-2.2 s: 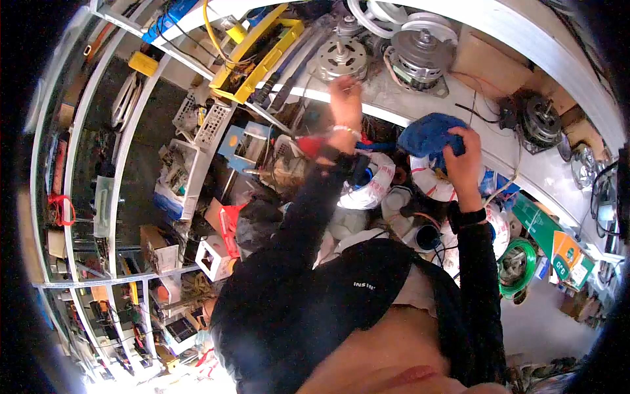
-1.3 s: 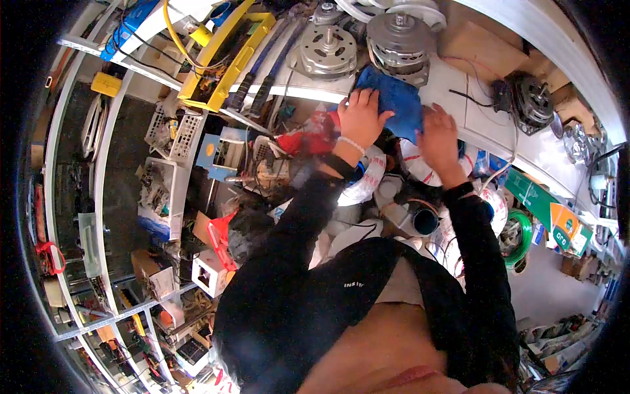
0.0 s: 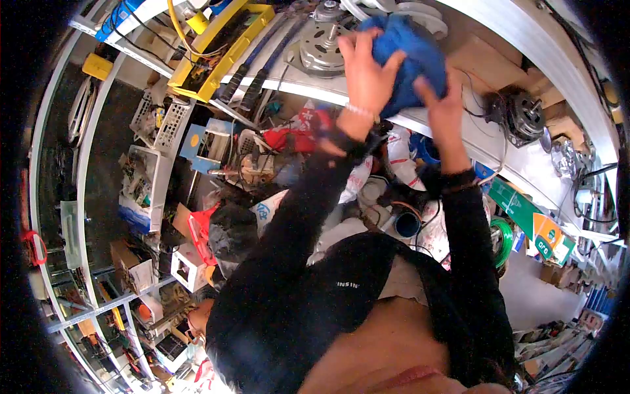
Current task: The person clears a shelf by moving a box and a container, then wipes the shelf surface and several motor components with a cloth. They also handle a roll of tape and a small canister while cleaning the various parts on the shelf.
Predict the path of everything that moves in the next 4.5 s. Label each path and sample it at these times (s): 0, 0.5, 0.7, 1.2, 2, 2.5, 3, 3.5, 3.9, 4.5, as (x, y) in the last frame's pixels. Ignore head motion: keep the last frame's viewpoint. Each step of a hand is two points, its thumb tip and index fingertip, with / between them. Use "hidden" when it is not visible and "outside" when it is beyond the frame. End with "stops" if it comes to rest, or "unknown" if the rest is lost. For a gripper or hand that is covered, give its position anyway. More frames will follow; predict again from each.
blue cloth: (408, 61) (407, 52) (404, 48) (409, 95) (398, 40) (369, 38) (417, 82) (420, 64) (414, 98) (386, 82)
left hand: (397, 58)/(377, 32) (410, 73)/(412, 45) (403, 75)/(402, 50) (402, 114)/(397, 89) (422, 72)/(382, 27) (409, 61)/(372, 38) (403, 108)/(400, 83) (404, 85)/(389, 50) (374, 74)/(375, 50) (381, 47)/(372, 52)
right hand: (423, 79)/(436, 57) (416, 62)/(432, 38) (406, 66)/(425, 45) (410, 101)/(429, 86) (388, 29)/(406, 16) (368, 36)/(360, 17) (424, 84)/(436, 56) (410, 69)/(432, 62) (428, 84)/(443, 67) (389, 88)/(389, 62)

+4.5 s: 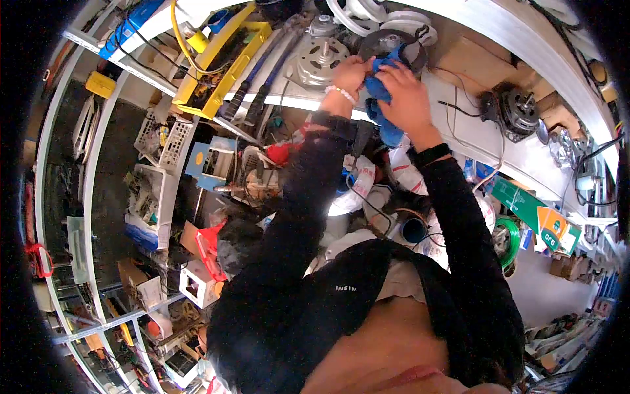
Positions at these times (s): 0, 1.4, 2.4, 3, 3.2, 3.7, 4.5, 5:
blue cloth: (382, 91) (331, 129) (382, 127) (383, 128) (384, 128) (387, 123) (371, 95) (371, 93)
motor with dark pulley disc: (390, 53) (397, 57) (387, 60) (431, 73) (431, 76) (434, 80) (435, 74) (435, 74)
left hand: (375, 58)/(367, 63) (301, 105)/(314, 104) (385, 100)/(381, 100) (384, 101)/(380, 100) (384, 100)/(380, 101) (382, 83)/(372, 85) (395, 120)/(385, 92) (393, 120)/(384, 91)
right hand: (386, 96)/(383, 71) (422, 44)/(432, 35) (393, 51)/(410, 36) (441, 70)/(446, 51) (442, 75)/(449, 57) (435, 65)/(449, 57) (376, 64)/(373, 57) (373, 44)/(380, 47)

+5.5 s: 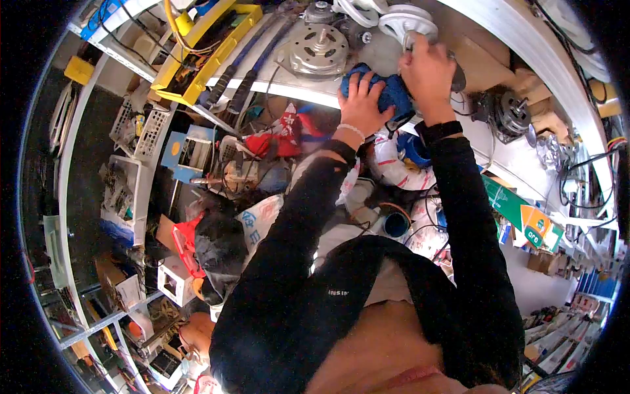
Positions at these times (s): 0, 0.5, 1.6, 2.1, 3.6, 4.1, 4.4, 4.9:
blue cloth: (384, 92) (384, 95) (387, 96) (407, 80) (382, 54) (385, 64) (384, 56) (375, 78)
motor with dark pulley disc: (453, 79) (429, 79) (446, 88) (480, 105) stops
left hand: (391, 111)/(382, 84) (391, 109)/(383, 84) (390, 110)/(382, 85) (405, 84)/(393, 65) (333, 61)/(338, 58) (340, 112)/(349, 118) (337, 145)/(344, 151) (340, 157)/(347, 161)
right hand: (408, 54)/(414, 34) (426, 47)/(434, 46) (444, 68)/(447, 59) (486, 86)/(492, 75) (372, 68)/(391, 54) (380, 79)/(393, 67) (370, 78)/(380, 63) (374, 101)/(378, 82)

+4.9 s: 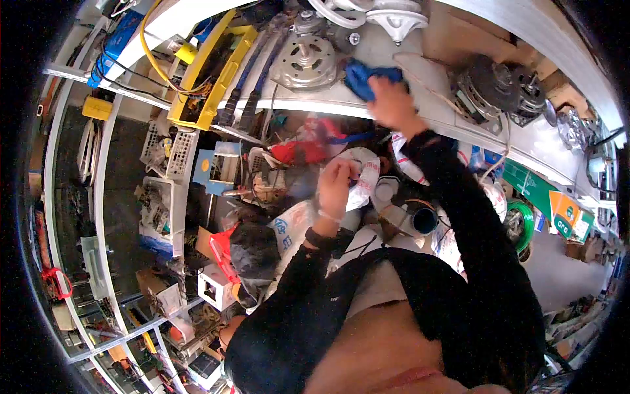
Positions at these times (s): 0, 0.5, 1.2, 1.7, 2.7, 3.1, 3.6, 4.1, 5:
blue cloth: (370, 79) (387, 97) (390, 99) (317, 51) (368, 86) (375, 81) (315, 42) (322, 49) (268, 93)
left hand: (344, 164)/(351, 167) (319, 177)/(325, 175) (310, 65)/(276, 44) (319, 78)/(278, 50) (308, 49)/(299, 47) (293, 56)/(296, 41) (323, 81)/(288, 70) (331, 81)/(283, 71) (295, 64)/(285, 42)
right hand: (373, 102)/(375, 81) (384, 121)/(393, 90) (393, 107)/(400, 86) (325, 53)/(311, 42) (371, 81)/(380, 64) (376, 77)/(385, 61) (315, 37)/(306, 25) (327, 47)/(311, 38) (301, 53)/(309, 51)

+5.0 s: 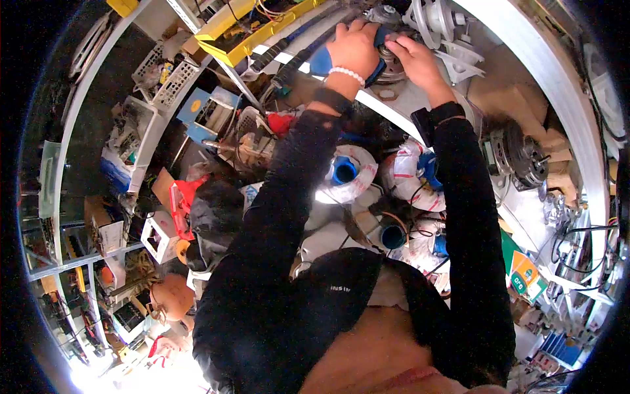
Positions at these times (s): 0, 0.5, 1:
blue cloth: (330, 59) (381, 82) (372, 90)
silver motor with vented cover: (390, 59) (379, 50) (385, 59)
left hand: (372, 48)/(375, 24) (388, 108)/(404, 97) (376, 112)/(385, 97)

